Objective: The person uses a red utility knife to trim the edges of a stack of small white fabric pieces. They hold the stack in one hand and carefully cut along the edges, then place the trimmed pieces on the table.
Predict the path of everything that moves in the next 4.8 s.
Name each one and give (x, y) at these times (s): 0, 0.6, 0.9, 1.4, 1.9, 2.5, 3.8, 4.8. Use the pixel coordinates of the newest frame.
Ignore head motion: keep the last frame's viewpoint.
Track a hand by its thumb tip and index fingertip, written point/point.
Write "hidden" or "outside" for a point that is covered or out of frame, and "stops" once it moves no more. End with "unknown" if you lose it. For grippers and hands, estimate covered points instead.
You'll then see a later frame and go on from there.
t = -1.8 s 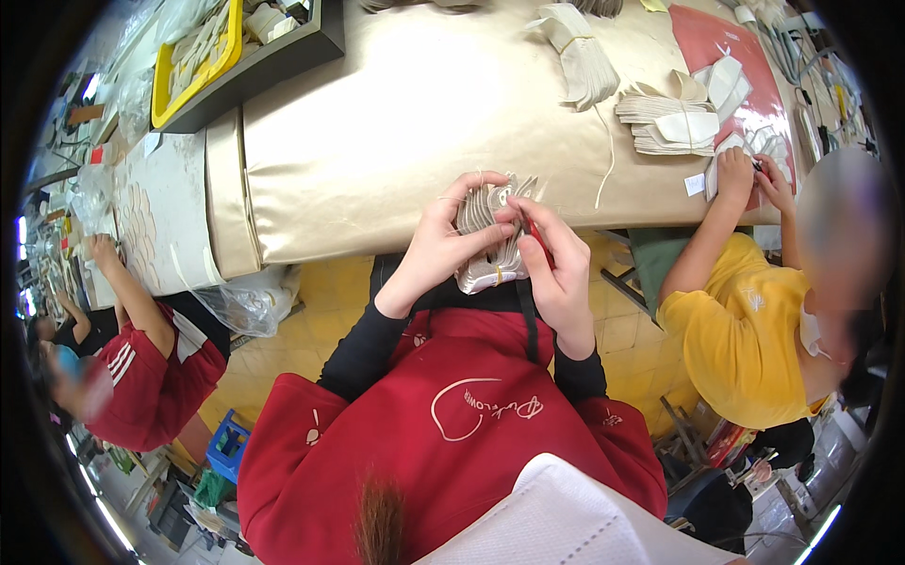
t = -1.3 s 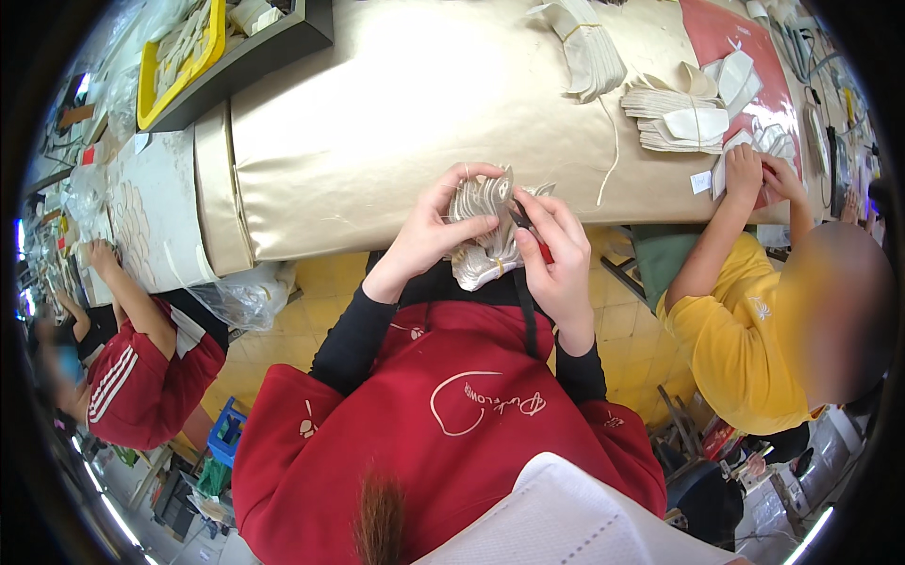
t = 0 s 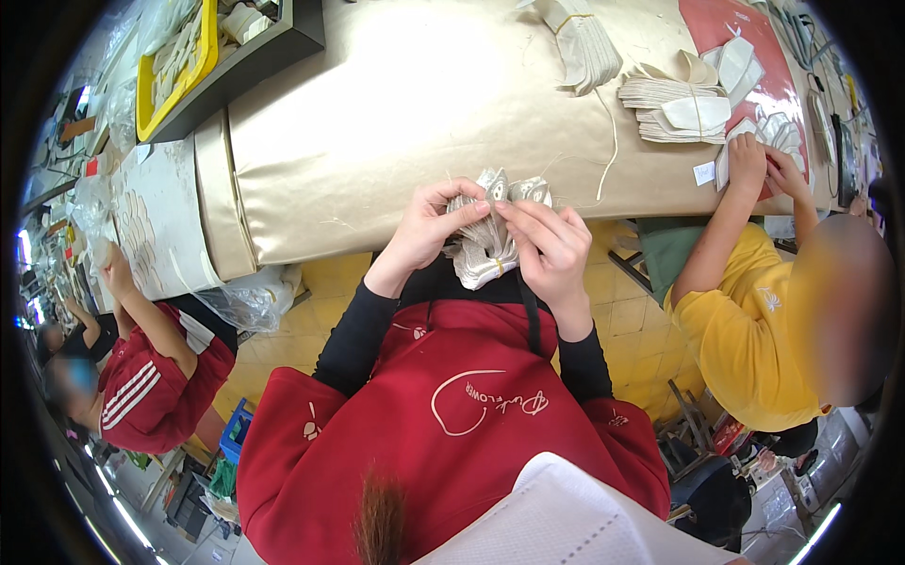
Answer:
banded bundle of off-white fabric pieces: (489, 234) (502, 226) (499, 224) (499, 223) (501, 222) (502, 222) (500, 218) (509, 226)
red thread snips: hidden (577, 229) (533, 232) (523, 224) (537, 232) (540, 233) hidden (538, 224)
left hand: (483, 207)/(485, 203) (500, 213)/(497, 195) (498, 210)/(505, 190) (495, 214)/(499, 171) (499, 212)/(491, 160) (491, 213)/(501, 174) (495, 212)/(502, 177) (500, 225)/(511, 193)
right hand: (514, 223)/(499, 203) (574, 217)/(576, 181) (514, 227)/(513, 192) (512, 220)/(510, 188) (516, 230)/(521, 193) (523, 225)/(530, 191) (521, 222)/(507, 204) (533, 224)/(527, 203)

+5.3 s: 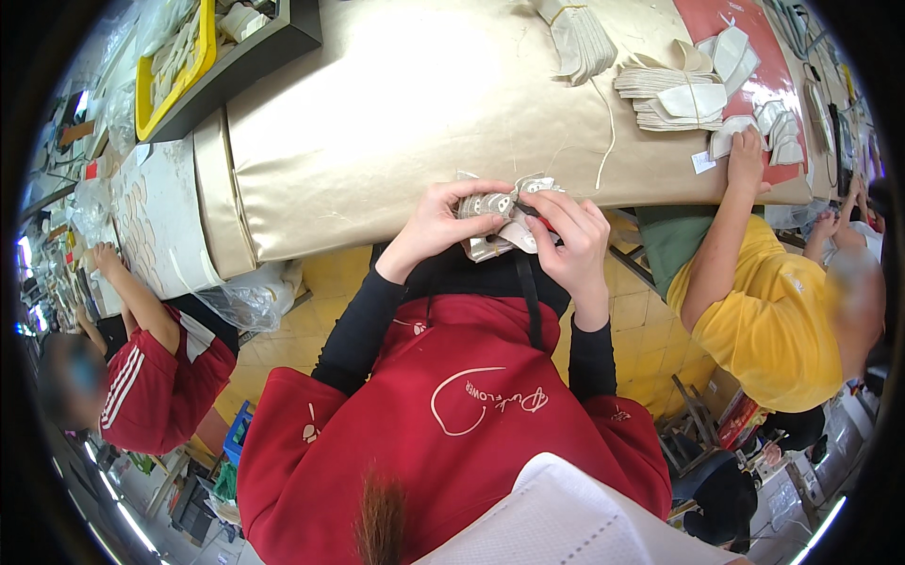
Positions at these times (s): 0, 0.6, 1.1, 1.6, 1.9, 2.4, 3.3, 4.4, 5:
right hand: (535, 218)/(528, 199) (531, 218)/(526, 202) (530, 216)/(526, 203) (527, 217)/(524, 202) (528, 215)/(525, 201) (530, 212)/(530, 195) (529, 214)/(525, 201) (518, 228)/(519, 200) (476, 263)/(470, 230)

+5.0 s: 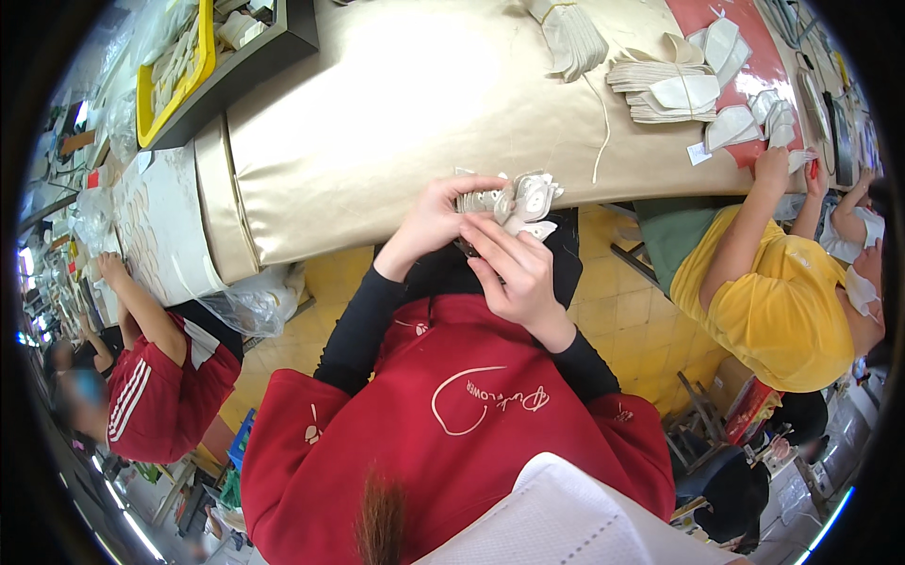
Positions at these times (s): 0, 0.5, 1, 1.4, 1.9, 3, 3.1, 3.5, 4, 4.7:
right hand: (476, 260)/(469, 227) (514, 228)/(512, 194) (513, 226)/(506, 194) (512, 223)/(501, 196) (514, 225)/(498, 204) (520, 256)/(519, 212) (479, 252)/(463, 217) (499, 225)/(497, 199) (510, 217)/(509, 193) (511, 218)/(512, 196)

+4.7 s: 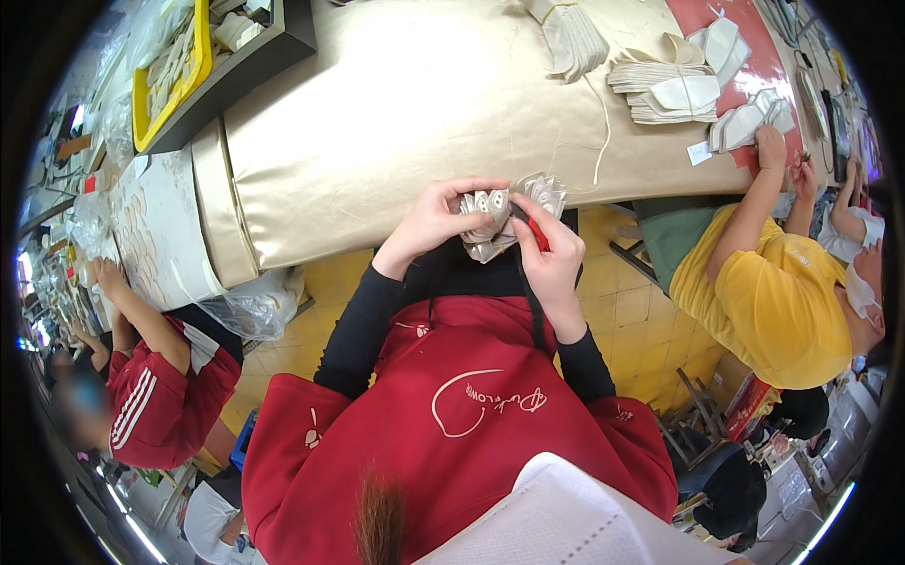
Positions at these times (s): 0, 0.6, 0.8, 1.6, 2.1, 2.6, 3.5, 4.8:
banded bundle of off-white fabric pieces: (502, 216) (503, 215) (504, 213) (504, 213) (505, 215) (506, 222) (507, 223) (508, 249)
red thread snips: (533, 229) hidden hidden (528, 229) (523, 220) (561, 231) (569, 230) (619, 209)
left hand: (488, 221)/(504, 185) (491, 217)/(506, 182) (491, 215)/(506, 182) (490, 214)/(503, 174) (500, 221)/(507, 176) (498, 235)/(459, 147) (500, 215)/(484, 152) (502, 229)/(493, 177)
right hand: (512, 220)/(513, 198) (507, 227)/(500, 203) (508, 230)/(496, 206) (503, 225)/(523, 188) (508, 213)/(519, 204) (534, 215)/(535, 219) (539, 217)/(540, 223) (598, 216)/(609, 182)

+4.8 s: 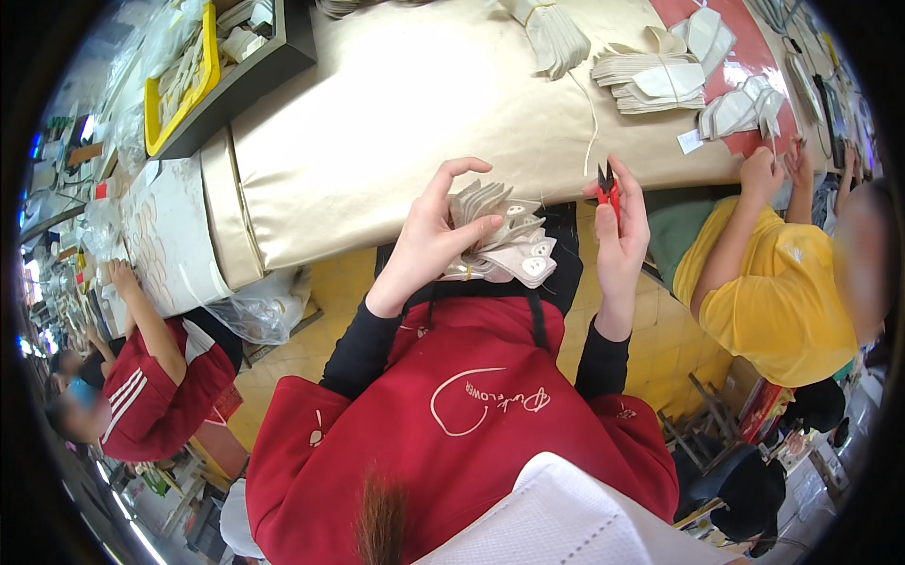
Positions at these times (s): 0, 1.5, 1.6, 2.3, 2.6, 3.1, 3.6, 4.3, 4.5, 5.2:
banded bundle of off-white fabric pieces: (501, 240) (493, 255) (493, 252) (502, 261) (501, 262) (502, 261) (498, 261) (491, 258) stops
red thread snips: (608, 195) hidden hidden (566, 258) (552, 243) (562, 235) (539, 247) (524, 241) (522, 228) (555, 232)
left hand: (494, 221)/(483, 171) (491, 235)/(480, 197) (491, 235)/(481, 199) (488, 247)/(492, 220) (485, 257)/(498, 222) (492, 264)/(502, 223) (496, 261)/(510, 210) (482, 249)/(501, 203) (479, 244)/(498, 199) (486, 240)/(498, 203)
right hand: (587, 203)/(597, 170) (521, 246)/(508, 226) (520, 243)/(508, 225) (538, 265)/(547, 223) (525, 242)/(523, 202) (560, 228)/(535, 190) (515, 254)/(511, 214) (509, 257)/(491, 229) (511, 250)/(500, 224) (514, 249)/(499, 220)

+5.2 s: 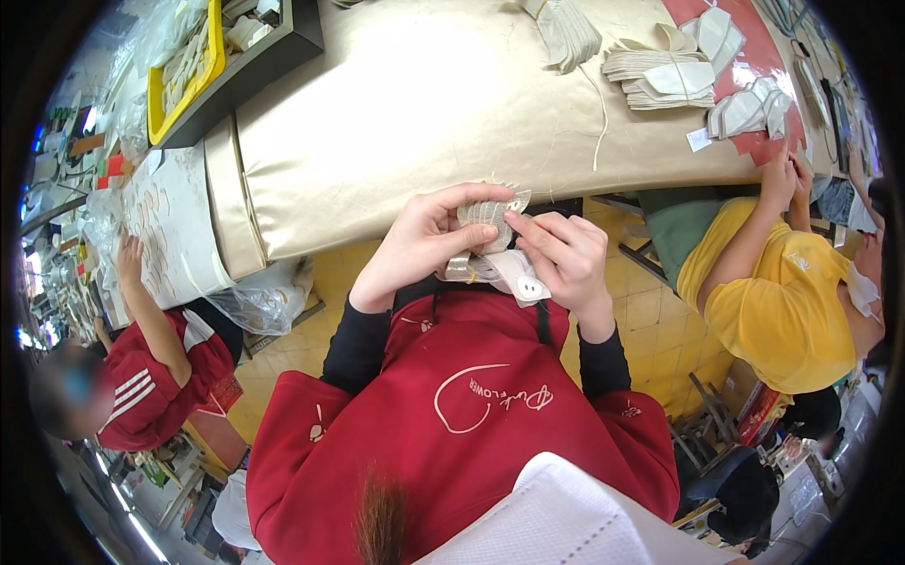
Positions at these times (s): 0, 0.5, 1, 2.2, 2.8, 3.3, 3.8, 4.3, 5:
red thread snips: (564, 227) (588, 231) (549, 237) (537, 233) (535, 234) (535, 231) (544, 224) (554, 216) (508, 232)
right hand: (522, 243)/(508, 213) (567, 223)/(579, 189) (538, 248)/(521, 211) (527, 231)/(524, 211) (522, 232)/(521, 212) (520, 231)/(521, 212) (525, 232)/(515, 207) (533, 229)/(527, 202) (508, 242)/(494, 213)

